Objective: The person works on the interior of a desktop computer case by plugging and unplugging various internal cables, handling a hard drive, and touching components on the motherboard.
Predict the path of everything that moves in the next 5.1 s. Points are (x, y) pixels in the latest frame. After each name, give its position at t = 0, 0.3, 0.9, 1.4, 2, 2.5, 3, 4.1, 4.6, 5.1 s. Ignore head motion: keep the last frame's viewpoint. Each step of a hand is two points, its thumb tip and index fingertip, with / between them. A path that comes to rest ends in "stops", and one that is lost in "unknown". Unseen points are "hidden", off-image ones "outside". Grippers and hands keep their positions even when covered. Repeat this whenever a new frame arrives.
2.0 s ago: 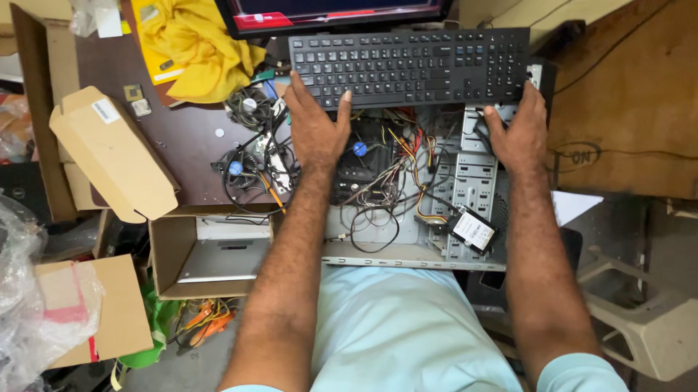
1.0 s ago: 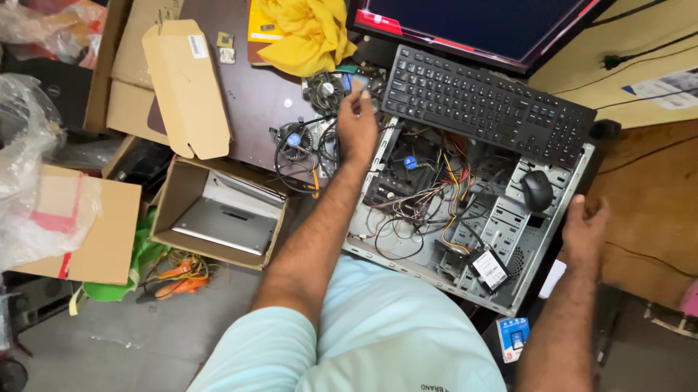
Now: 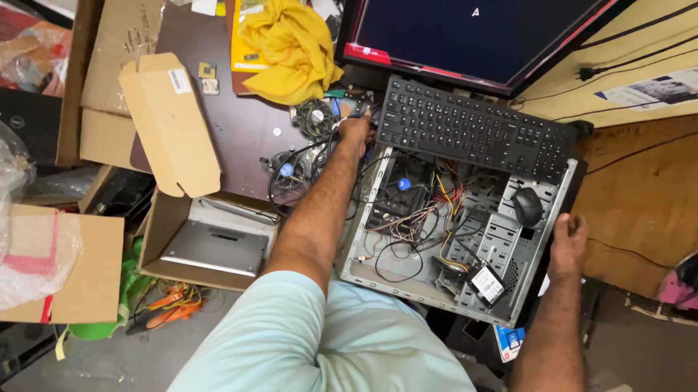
left hand: (372, 110)/(372, 120) (366, 108)/(364, 120) (364, 145)/(361, 158) (382, 146)/(372, 147) (368, 130)/(357, 131) (364, 157)/(359, 135) (378, 139)/(362, 138) (394, 131)/(376, 137) (391, 131)/(374, 134) (387, 135)/(370, 145)
right hand: (565, 213)/(578, 211) (558, 215)/(572, 212) (550, 198)/(549, 187) (550, 227)/(552, 216) (549, 245)/(543, 224) (562, 196)/(574, 187) (572, 186)/(576, 172) (588, 187)/(586, 201) (586, 190)/(580, 188) (582, 191)/(579, 192)

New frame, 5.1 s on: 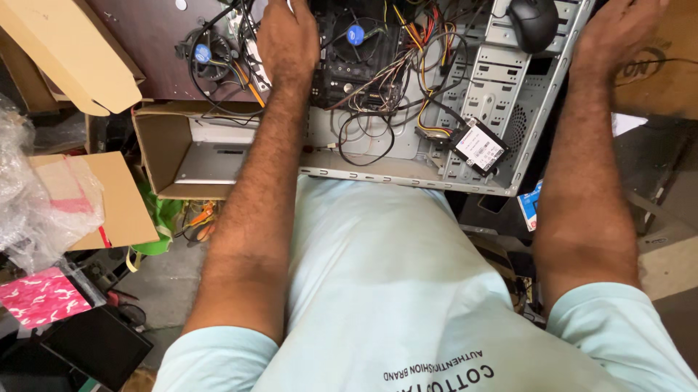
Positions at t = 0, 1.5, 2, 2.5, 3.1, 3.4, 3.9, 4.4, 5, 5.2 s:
black SSD with white label: (479, 147) (479, 147) (479, 147) (468, 133) (468, 136) (485, 138) (474, 149) (435, 157) (384, 153) (370, 161)

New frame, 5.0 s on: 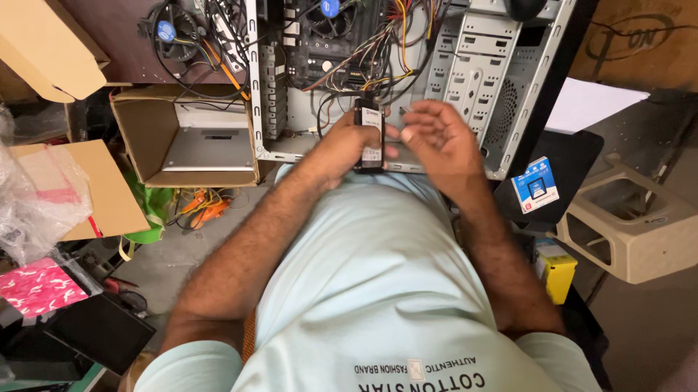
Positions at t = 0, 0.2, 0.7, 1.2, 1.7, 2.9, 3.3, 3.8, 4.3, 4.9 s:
black SSD with white label: (369, 136) (353, 145) (339, 156) (346, 157) (348, 166) (369, 188) (371, 190) (366, 188) (366, 166) (349, 155)
black SATA data cable: (425, 60) (425, 60) (459, 44) (467, 49) (467, 54) (481, 83) (492, 80) (487, 79) (487, 94) (472, 103)
left hand: (376, 140)/(385, 119) (357, 144)/(385, 128) (344, 158)/(363, 155) (351, 160)/(365, 160) (355, 168)/(369, 173) (373, 190)/(377, 193) (377, 192)/(383, 186) (369, 192)/(371, 192) (347, 184)/(355, 149) (335, 161)/(345, 115)
right hand: (404, 138)/(410, 110) (409, 118)/(414, 98) (366, 141)/(363, 135) (375, 133)/(375, 128) (378, 147)/(375, 144) (394, 175)/(393, 170) (396, 183)/(395, 176) (392, 184)/(391, 177) (403, 173)/(408, 149) (402, 125)/(406, 98)

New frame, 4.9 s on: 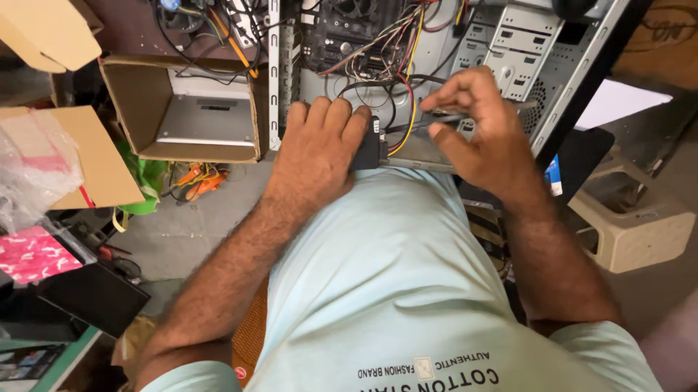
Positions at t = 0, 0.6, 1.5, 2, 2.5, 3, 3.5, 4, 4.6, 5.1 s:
black SSD with white label: (360, 144) (371, 159) (355, 148) (362, 138) (348, 119) (349, 118) (290, 68) (300, 56) (298, 48) (310, 52)
black SATA data cable: (513, 106) (544, 59) stops
left hand: (348, 158)/(365, 108) (369, 154)/(380, 126) (342, 153)/(357, 111) (351, 158)/(360, 98) (359, 145)/(339, 102) (365, 142)/(357, 107) (310, 75)/(269, 23) (313, 65)/(287, 21) (314, 63)/(296, 19) unknown
right hand: (432, 128)/(441, 98) (399, 160)/(395, 150) (412, 158)/(430, 61) (412, 133)/(416, 54) (405, 136)/(408, 64) (455, 95)/(494, 33) (455, 75)/(440, 64) (443, 60)/(449, 47) (438, 75)/(444, 58) (433, 76)/(442, 53)

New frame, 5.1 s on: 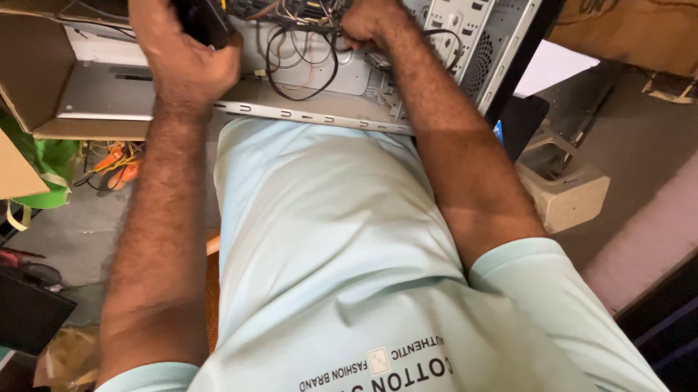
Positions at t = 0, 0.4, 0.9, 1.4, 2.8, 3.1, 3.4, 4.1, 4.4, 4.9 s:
black SSD with white label: (204, 17) (216, 21) (181, 7) (183, 6) (190, 7) (193, 13) (182, 79) (178, 106) (188, 69) (134, 44)
black SATA data cable: (449, 35) (449, 35) (449, 35) (449, 35) (449, 35) (449, 35) (449, 35) (449, 35) (449, 35) (328, 29)
black SATA data cable: (301, 95) (301, 95) (295, 89) (303, 86) (375, 50) (380, 52) outside outside hidden hidden
right hand: (355, 51)/(363, 27) (358, 35)/(371, 0) (311, 53)/(311, 30) (322, 48)/(327, 38) (453, 94)/(456, 98) (365, 144)/(357, 123) (267, 42)/(268, 23) outside (338, 41)/(326, 24) (335, 53)/(344, 52)

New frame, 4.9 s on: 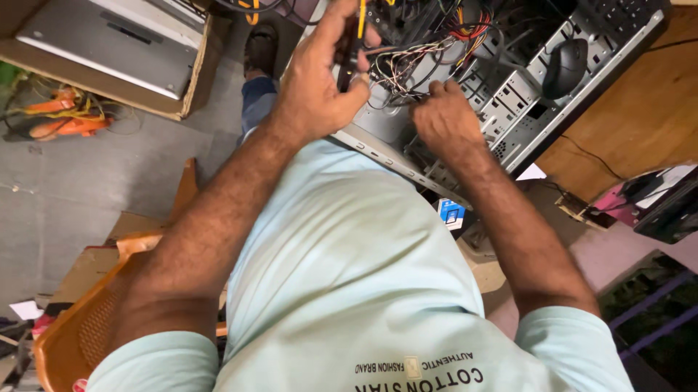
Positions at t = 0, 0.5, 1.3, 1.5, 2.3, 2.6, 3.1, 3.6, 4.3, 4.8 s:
black SSD with white label: (349, 57) (375, 59) (387, 62) (387, 63) (381, 60) (382, 55) (377, 52) (378, 52) (385, 52) (390, 56)
black SATA data cable: (420, 98) (473, 76) (497, 72) (496, 74) (500, 54) (422, 91) (484, 63) (501, 68) outside outside
left hand: (364, 73)/outside (375, 81)/(383, 3) (390, 84)/(395, 14) (388, 85)/(394, 17) (382, 84)/(384, 13) (375, 78)/(380, 8) (380, 77)/(381, 3) (379, 77)/(383, 6) (389, 75)/(397, 6) (389, 82)/(406, 8)
right hand: (424, 120)/(430, 122) (413, 104)/(407, 82) (402, 96)/(389, 72) (399, 58)/(375, 47) (431, 102)/(433, 99) (429, 105)/(430, 85) (411, 95)/(410, 87) (441, 105)/(430, 100) (676, 140)/(685, 117) unknown

